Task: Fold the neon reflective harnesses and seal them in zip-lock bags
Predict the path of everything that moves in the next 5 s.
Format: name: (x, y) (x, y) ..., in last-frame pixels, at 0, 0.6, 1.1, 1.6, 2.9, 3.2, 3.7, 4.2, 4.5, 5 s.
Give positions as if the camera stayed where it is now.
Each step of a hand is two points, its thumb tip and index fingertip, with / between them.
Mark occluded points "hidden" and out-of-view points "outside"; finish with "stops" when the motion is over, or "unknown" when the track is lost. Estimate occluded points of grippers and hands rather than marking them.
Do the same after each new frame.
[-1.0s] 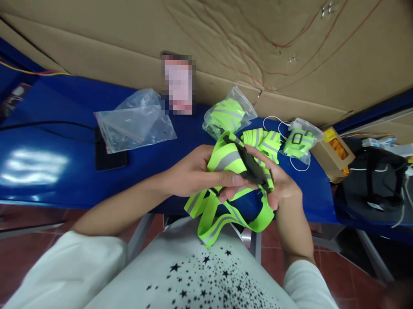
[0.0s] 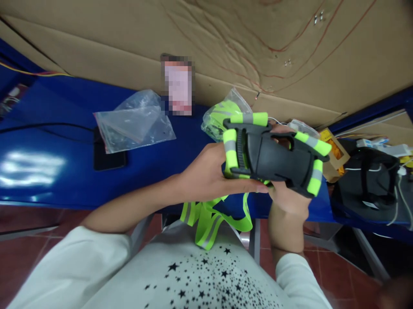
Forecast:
neon reflective harness: (261, 167) (230, 164) (233, 159) (251, 152) (247, 157) (237, 165) (242, 163) (241, 163) (238, 163) (243, 166)
left hand: (264, 196)/(266, 165) (248, 162)/(252, 147) (251, 156)/(253, 144) (255, 176)/(274, 187) (254, 172)/(265, 182) (251, 154)/(256, 164) (250, 165)/(255, 162) (249, 173)/(256, 168) (244, 165)/(253, 158) (246, 177)/(252, 166)

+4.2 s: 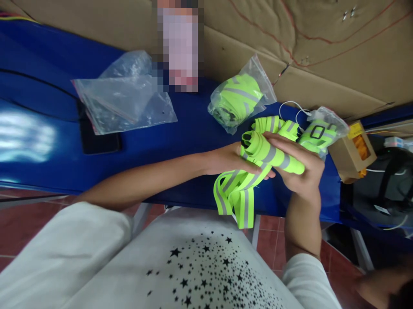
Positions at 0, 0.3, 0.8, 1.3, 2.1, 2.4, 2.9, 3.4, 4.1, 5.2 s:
neon reflective harness: (258, 163) (256, 163) (259, 165) (303, 147) (335, 168) (322, 169) (262, 162) (248, 173) (236, 162) (239, 151)
left hand: (268, 177)/(275, 170) (267, 171)/(274, 158) (263, 181)/(270, 165) (257, 150)/(257, 144) (228, 183)/(244, 168) (275, 202)/(304, 145) (266, 180)/(268, 164) (252, 172)/(258, 169) (252, 169)/(259, 155) unknown
right hand: (269, 166)/(269, 142) (271, 159)/(264, 144) (262, 165)/(260, 143) (307, 148)/(320, 130) (344, 175)/(354, 150) (324, 187)/(336, 143) (264, 156)/(270, 131) (259, 160)/(252, 139) (250, 168)/(237, 149) (246, 159)/(242, 140)

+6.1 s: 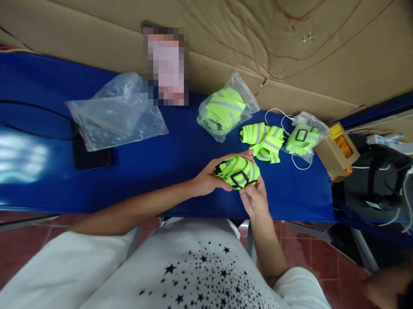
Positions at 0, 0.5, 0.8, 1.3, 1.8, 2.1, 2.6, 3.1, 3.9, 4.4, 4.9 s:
neon reflective harness: (237, 172) (224, 190) (234, 179) (229, 182) (226, 182) (226, 184) (246, 180) (247, 185) (232, 189) (223, 185) (208, 191)
clear zip-lock bag: (117, 121) (117, 121) (117, 121) (117, 121) (123, 118) (123, 147) (174, 169) (192, 179) (189, 189) (185, 198) (186, 195)
left hand: (236, 189)/(253, 158) (220, 220)/(236, 168) (188, 140)/(178, 101) (177, 114)/(167, 87) (142, 135)/(128, 87) (140, 130)/(104, 90) (174, 199)/(196, 174) (218, 207)/(229, 164) (227, 207)/(234, 167) (226, 209)/(231, 171) (223, 191)/(222, 159)
right hand: (247, 185)/(248, 155) (232, 210)/(235, 170) (233, 189)/(242, 167) (226, 193)/(237, 171) (221, 194)/(232, 172) (221, 195)/(233, 173) (248, 187)/(256, 172) (255, 189)/(257, 176) (232, 193)/(235, 173) (224, 196)/(227, 168) (223, 194)/(227, 160)

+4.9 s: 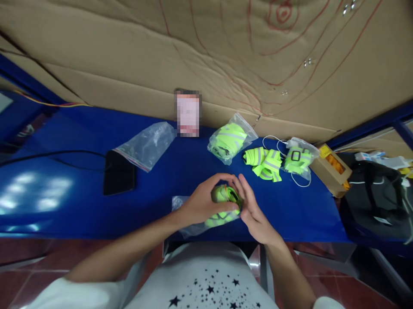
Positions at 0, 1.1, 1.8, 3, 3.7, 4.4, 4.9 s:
neon reflective harness: (224, 206) (196, 216) (201, 204) (202, 199) (203, 200) (202, 213) (201, 220)
clear zip-lock bag: (203, 213) (189, 218) (196, 210) (200, 201) (201, 202) (200, 217) (199, 225)
left hand: (237, 206)/(234, 178) (210, 192)/(213, 171) (205, 181)/(211, 164) (207, 182)/(210, 172) (204, 172)/(211, 172) (210, 183)/(215, 182) (213, 191)/(214, 190)
right hand: (237, 208)/(238, 178) (214, 194)/(209, 186) (227, 175)/(222, 170) (230, 179)/(231, 181) (228, 181)/(229, 181) (219, 192)/(221, 192) (215, 195)/(217, 195)

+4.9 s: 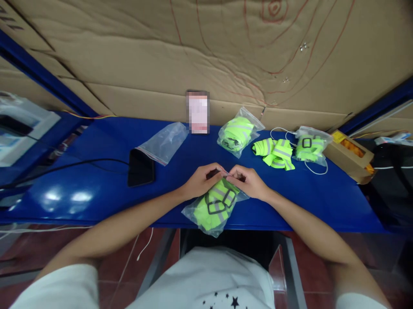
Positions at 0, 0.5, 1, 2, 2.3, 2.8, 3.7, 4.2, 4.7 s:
neon reflective harness: (216, 204) (215, 203) (212, 203) (212, 206) (213, 209) (211, 198) stops
clear zip-lock bag: (215, 204) (213, 203) (211, 203) (211, 205) (211, 208) (210, 195) stops
left hand: (226, 174)/(227, 176) (224, 174)/(223, 175) (224, 175)/(222, 175) (225, 178)/(224, 178) (226, 179)/(224, 179) (221, 168)/(218, 170) (221, 167)/(218, 169) (219, 166)/(217, 168) (222, 169)/(220, 170)
right hand: (228, 179)/(230, 181) (229, 180)/(230, 180) (230, 182)/(231, 182) (228, 181)/(229, 182) (228, 181)/(230, 183) (233, 177)/(234, 179) stops

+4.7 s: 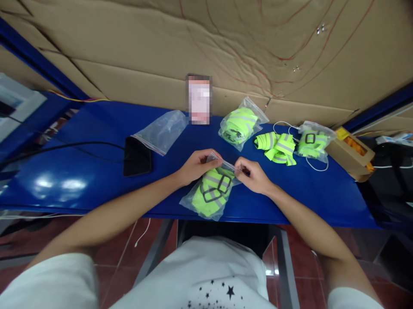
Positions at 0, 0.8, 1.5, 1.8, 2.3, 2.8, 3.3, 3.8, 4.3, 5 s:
neon reflective harness: (212, 191) (214, 180) (290, 119) (284, 137) stops
clear zip-lock bag: (211, 188) (213, 177) (291, 118) (286, 139) stops
neon reflective harness: (276, 147) (276, 147) (276, 147) (276, 147) (251, 164) (235, 173) (229, 169) (243, 181) (244, 182) (241, 186)
left hand: (223, 162)/(221, 163) (212, 144)/(217, 151) (215, 146)/(221, 146) (218, 152)/(223, 155) (226, 174)/(230, 159) (224, 185)/(231, 160) (211, 146)/(213, 148) (220, 152)/(228, 160) (225, 176)/(226, 150) (225, 175)/(228, 164)
right hand: (236, 173)/(238, 175) (237, 165)/(239, 167) (308, 125)/(302, 127) (289, 132)/(288, 128) (248, 169)/(247, 154) (242, 168)/(235, 156) (243, 173)/(241, 170) (243, 168)/(237, 159) (247, 156)/(249, 161) (231, 177)/(234, 150)

